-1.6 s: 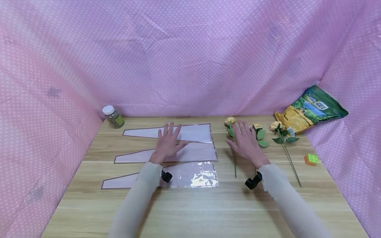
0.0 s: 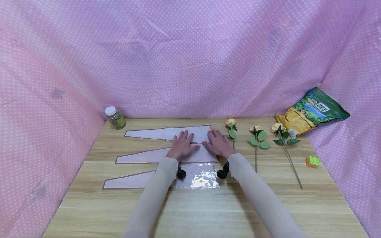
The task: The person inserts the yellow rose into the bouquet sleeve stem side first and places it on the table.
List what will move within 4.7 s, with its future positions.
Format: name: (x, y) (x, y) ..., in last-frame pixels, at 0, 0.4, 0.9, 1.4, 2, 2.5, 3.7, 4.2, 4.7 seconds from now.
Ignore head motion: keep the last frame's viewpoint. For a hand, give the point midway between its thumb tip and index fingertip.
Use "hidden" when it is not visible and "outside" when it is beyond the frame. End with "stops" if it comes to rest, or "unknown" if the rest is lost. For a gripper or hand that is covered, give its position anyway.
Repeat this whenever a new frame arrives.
pale pink bouquet sleeve: (171, 134) (171, 133) (171, 134) (170, 135) (169, 137) (170, 137) (169, 139) (165, 142) (164, 142)
left hand: (195, 140) (195, 141) (195, 141) (196, 139) (200, 128) (202, 132) (202, 135) stops
right hand: (204, 137) (203, 132) (208, 125) (212, 122) (214, 121) (211, 123) (204, 127) stops

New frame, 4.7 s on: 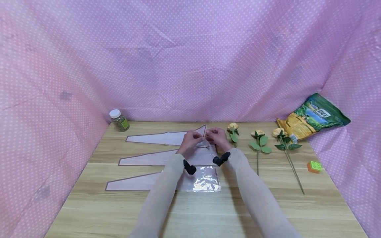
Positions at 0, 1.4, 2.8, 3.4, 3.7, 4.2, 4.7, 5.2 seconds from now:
right hand: (206, 132) (210, 135) (217, 125) (238, 125) (242, 132) (240, 141) (236, 153) (235, 153)

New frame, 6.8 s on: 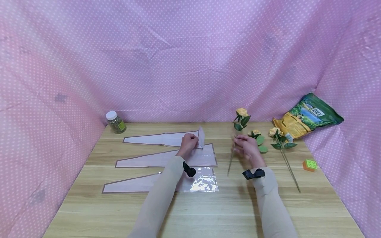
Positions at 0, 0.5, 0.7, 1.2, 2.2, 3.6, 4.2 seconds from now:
yellow rose with stem: (238, 133) (243, 129) (243, 127) (242, 123) (232, 124) (223, 131) (219, 132)
left hand: (197, 141) (197, 141) (197, 141) (198, 140) (199, 139) (205, 138) (204, 138)
right hand: (234, 139) (236, 133) (237, 131) (235, 125) (224, 126) (218, 132) (225, 130)

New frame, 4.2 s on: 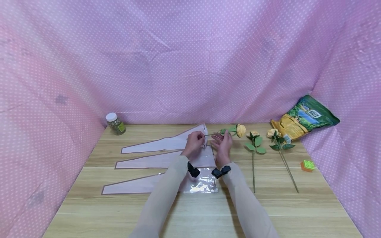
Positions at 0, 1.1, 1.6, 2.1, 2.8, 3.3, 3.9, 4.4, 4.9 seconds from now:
pale pink bouquet sleeve: (168, 143) (172, 142) (174, 143) (173, 144) (172, 145) (172, 144) (174, 144) stops
yellow rose with stem: (218, 134) (216, 134) (211, 135) (207, 136) stops
left hand: (203, 140) (207, 137) (209, 137) (209, 138) (209, 138) (209, 137) (211, 137) stops
right hand: (224, 131) (224, 133) (218, 134) stops

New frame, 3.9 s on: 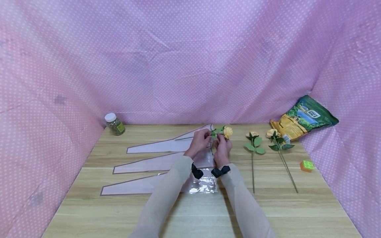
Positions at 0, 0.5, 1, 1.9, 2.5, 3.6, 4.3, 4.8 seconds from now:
yellow rose with stem: (207, 136) (204, 136) (204, 136) (204, 136) (204, 136) (202, 136) (198, 136) (193, 137)
left hand: (210, 137) (213, 137) (213, 137) (204, 136) stops

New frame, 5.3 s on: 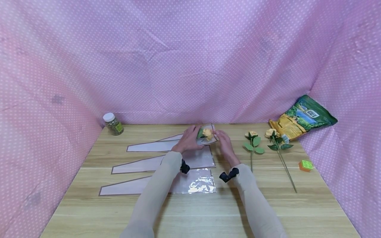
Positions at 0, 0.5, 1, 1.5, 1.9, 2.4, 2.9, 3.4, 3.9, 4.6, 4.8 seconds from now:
pale pink bouquet sleeve: (173, 142) (172, 142) (171, 141) (169, 139) (169, 138) (169, 135) stops
yellow rose with stem: (186, 137) (181, 139) (179, 139) (176, 137) (174, 137) (176, 134) stops
left hand: (202, 136) (202, 136) (201, 136) (197, 133) (194, 133) (192, 134) (191, 134) (190, 128) (187, 147) (188, 166) (189, 168)
right hand: (215, 133) (211, 133) (210, 134) (208, 135) (208, 134) (208, 136) (210, 135) (220, 137) (217, 153) (210, 165) (209, 167)

